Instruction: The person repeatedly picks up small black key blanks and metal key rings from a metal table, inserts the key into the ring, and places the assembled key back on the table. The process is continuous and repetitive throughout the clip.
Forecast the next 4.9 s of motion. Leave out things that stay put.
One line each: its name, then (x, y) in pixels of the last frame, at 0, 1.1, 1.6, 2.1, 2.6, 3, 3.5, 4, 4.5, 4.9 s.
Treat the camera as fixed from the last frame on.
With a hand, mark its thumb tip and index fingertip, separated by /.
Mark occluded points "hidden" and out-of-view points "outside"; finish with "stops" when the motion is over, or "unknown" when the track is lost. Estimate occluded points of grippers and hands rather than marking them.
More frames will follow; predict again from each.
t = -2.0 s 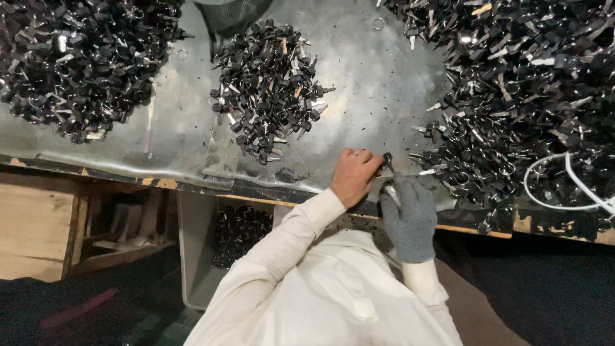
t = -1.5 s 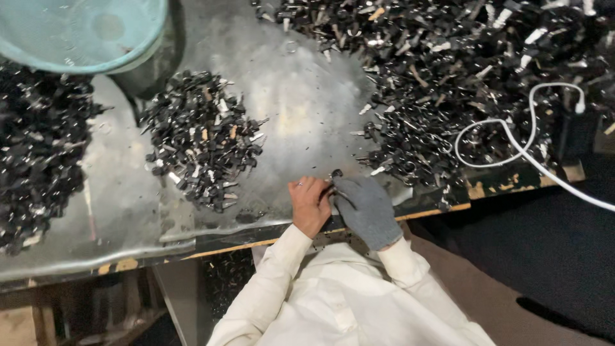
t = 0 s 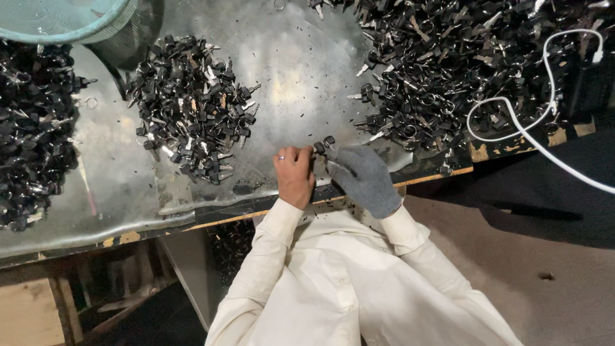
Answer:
knife with taped handle: (338, 166) (353, 157) (351, 161) (353, 150) (332, 155) (327, 155) (319, 160) (315, 168) (311, 168) (314, 173)
pair of black keys on a ring: (324, 146) (333, 156) (329, 161) (330, 145) (316, 136) (318, 138) (314, 138) (305, 143) (305, 143) (309, 149)
left hand: (306, 164)/(310, 147) (333, 173)/(328, 160) (329, 171)/(321, 153) (319, 154)/(319, 141) (311, 152)/(311, 146) (309, 154)/(308, 146) (306, 157)/(310, 151) (298, 163)/(305, 148) (296, 160)/(294, 142) (307, 165)/(300, 145)
right hand: (328, 172)/(329, 161) (336, 160)/(340, 124) (334, 158)/(341, 123) (334, 149)/(345, 117) (327, 154)/(330, 141) (321, 157)/(320, 146) (320, 163)/(318, 153) (311, 162)/(307, 147) (313, 166)/(309, 151) (314, 170)/(311, 155)

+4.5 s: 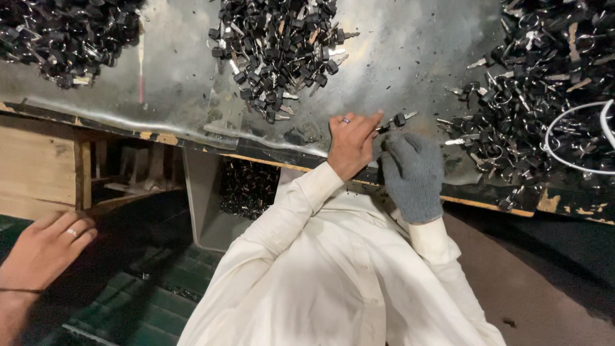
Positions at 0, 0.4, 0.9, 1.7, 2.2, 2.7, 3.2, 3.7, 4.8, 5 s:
knife with taped handle: (392, 152) (392, 158) (391, 162) (425, 169) (443, 163) (428, 166) (449, 140) (418, 162) (417, 159) (420, 168)
pair of black keys on a ring: (394, 122) (391, 133) (374, 128) (396, 175) (351, 65) stops
pair of black keys on a ring: hidden hidden hidden hidden hidden (375, 153) (388, 114) (384, 131) (381, 126) (384, 123)
left hand: (370, 135)/(379, 117) (380, 145)/(386, 123) (363, 138)/(363, 117) (380, 173)/(407, 161) (475, 90)/(506, 88) (418, 171)/(427, 158) (397, 136)/(419, 125) (387, 150)/(400, 143) (387, 134)/(395, 119) (389, 167)/(406, 132)
right hand: (395, 150)/(399, 133) (393, 154)/(398, 138) (390, 166)/(397, 151) (406, 170)/(424, 147) (419, 164)/(442, 146) (414, 171)/(423, 155) (430, 150)/(460, 126) (414, 158)/(420, 142) (406, 155)/(413, 138) (417, 156)/(430, 140)

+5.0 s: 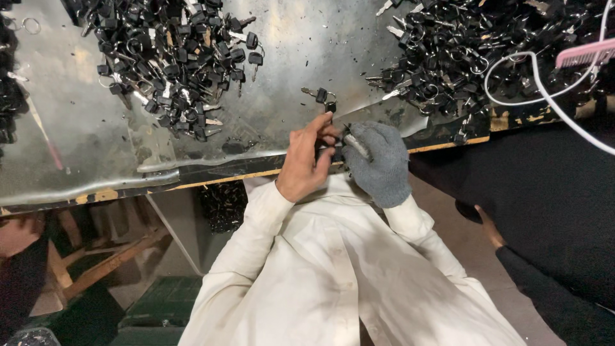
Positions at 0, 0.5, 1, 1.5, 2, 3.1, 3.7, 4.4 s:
knife with taped handle: (356, 144) (349, 147) (338, 137) (350, 123) (354, 124) (307, 130) (327, 122) (337, 119)
pair of black keys on a ring: (325, 100) (325, 98) (323, 118) (305, 111) stops
pink comb: (586, 55) (586, 55) (586, 55) (586, 55) (515, 185) (244, 327) hidden hidden
left hand: (329, 151)/(331, 112) (326, 112)/(325, 93) (313, 133)/(318, 128) (442, 204)/(436, 138) (473, 199)/(501, 161) (241, 320)/(267, 302) (259, 270)/(261, 264) (265, 221)/(270, 220)
right hand: (349, 132)/(355, 113) (346, 142)/(346, 126) (338, 142)/(339, 125) (493, 162)/(482, 158) (548, 175)/(524, 171) (310, 137)/(309, 107) (313, 135)/(318, 108) (319, 128)/(333, 100)

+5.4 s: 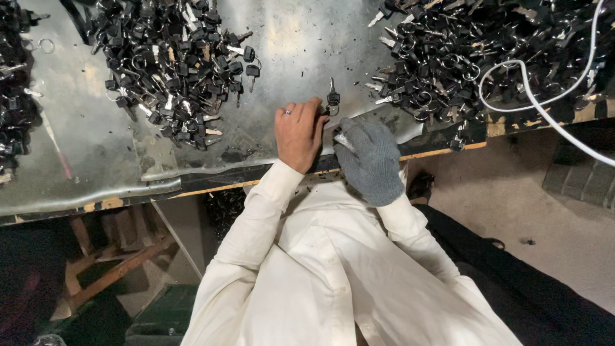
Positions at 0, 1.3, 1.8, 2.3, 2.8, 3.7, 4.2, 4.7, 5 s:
knife with taped handle: (344, 142) (327, 132) (335, 127) (320, 150) (351, 143) (362, 135) (335, 140) (334, 148) (328, 132)
pair of black keys on a ring: (332, 103) (329, 108) (314, 109) (315, 124) (323, 143) (338, 125) (317, 115) stops
left hand: (324, 118)/(321, 106) (306, 140)/(315, 113) (306, 134)/(309, 115) (301, 139)/(289, 117) (315, 152)/(316, 130) (328, 148)/(329, 135) (310, 134)/(312, 128) (310, 134)/(296, 110) (308, 134)/(304, 120)
right hand: (340, 139)/(348, 115) (327, 137)/(326, 117) (326, 145)/(325, 132) (324, 155)/(320, 135) (330, 164)/(335, 111) (338, 141)/(349, 113) (330, 140)/(332, 125) (325, 146)/(328, 125) (319, 147)/(316, 134)

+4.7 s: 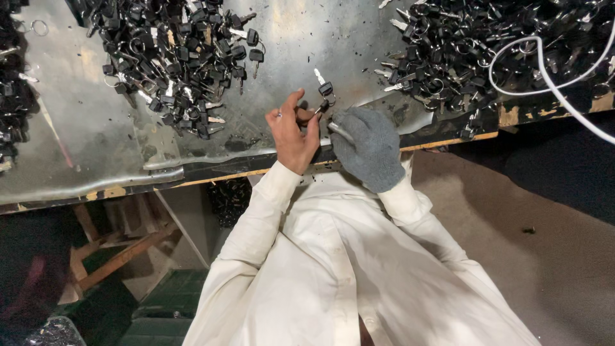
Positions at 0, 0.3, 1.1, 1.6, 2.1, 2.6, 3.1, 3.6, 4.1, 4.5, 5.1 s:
knife with taped handle: (341, 133) (335, 116) (360, 136) (410, 125) (374, 129) (354, 119) (351, 119) (341, 120) (330, 130) (355, 135) (378, 107)
pair of black keys on a ring: (325, 96) (322, 97) (306, 101) hidden hidden hidden hidden hidden hidden hidden hidden
pair of black keys on a ring: hidden hidden hidden hidden (354, 128) (343, 94) (338, 98) (335, 90) (326, 102) (343, 133) (346, 108)
left hand: (315, 118)/(301, 92) (313, 118)/(309, 103) (292, 111)/(284, 94) (391, 50)/(429, 10) (355, 148)/(362, 132) (323, 117)/(328, 107) (322, 111)/(322, 103) (316, 114)/(318, 93) (316, 122)/(309, 99) (337, 138)/(339, 120) (336, 115)/(335, 106)
right hand: (332, 130)/(334, 107) (325, 131)/(322, 118) (355, 127)/(345, 116) (402, 131)/(412, 86) (358, 137)/(363, 115) (345, 125)/(355, 108) (341, 120)/(346, 99) (337, 119)/(337, 101) (336, 127)/(336, 109) (332, 152)/(347, 101) (354, 117)/(369, 85)

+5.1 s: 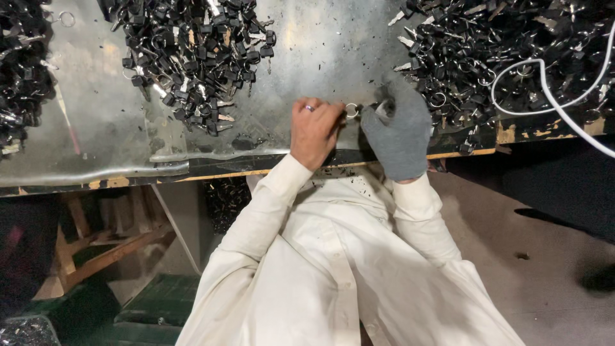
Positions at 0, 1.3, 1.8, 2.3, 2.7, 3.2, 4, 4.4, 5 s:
knife with taped handle: (384, 111) (346, 126) (350, 134) (343, 126) (336, 130) (415, 148) (496, 120) (484, 95) (394, 114)
pair of black keys on a ring: (353, 111) (340, 102) (341, 99) (337, 105) (336, 99) (289, 69) stops
pair of black keys on a ring: hidden hidden hidden hidden hidden hidden (344, 109) (338, 143) (373, 91)
left hand: (342, 118)/(342, 109) (329, 119)/(331, 114) (323, 112)/(314, 85) (314, 119)/(319, 102) (322, 128)/(321, 107) (286, 57)/(278, 38) (330, 117)/(337, 105) (330, 158)/(336, 142) (360, 112)/(365, 96)
right hand: (360, 120)/(377, 91) (341, 127)/(342, 113) (338, 131)/(341, 111) (334, 131)/(336, 115) (344, 126)/(343, 107) (433, 122)/(415, 103) (469, 130)/(500, 112) (460, 109)/(480, 98) (385, 118)/(407, 91)

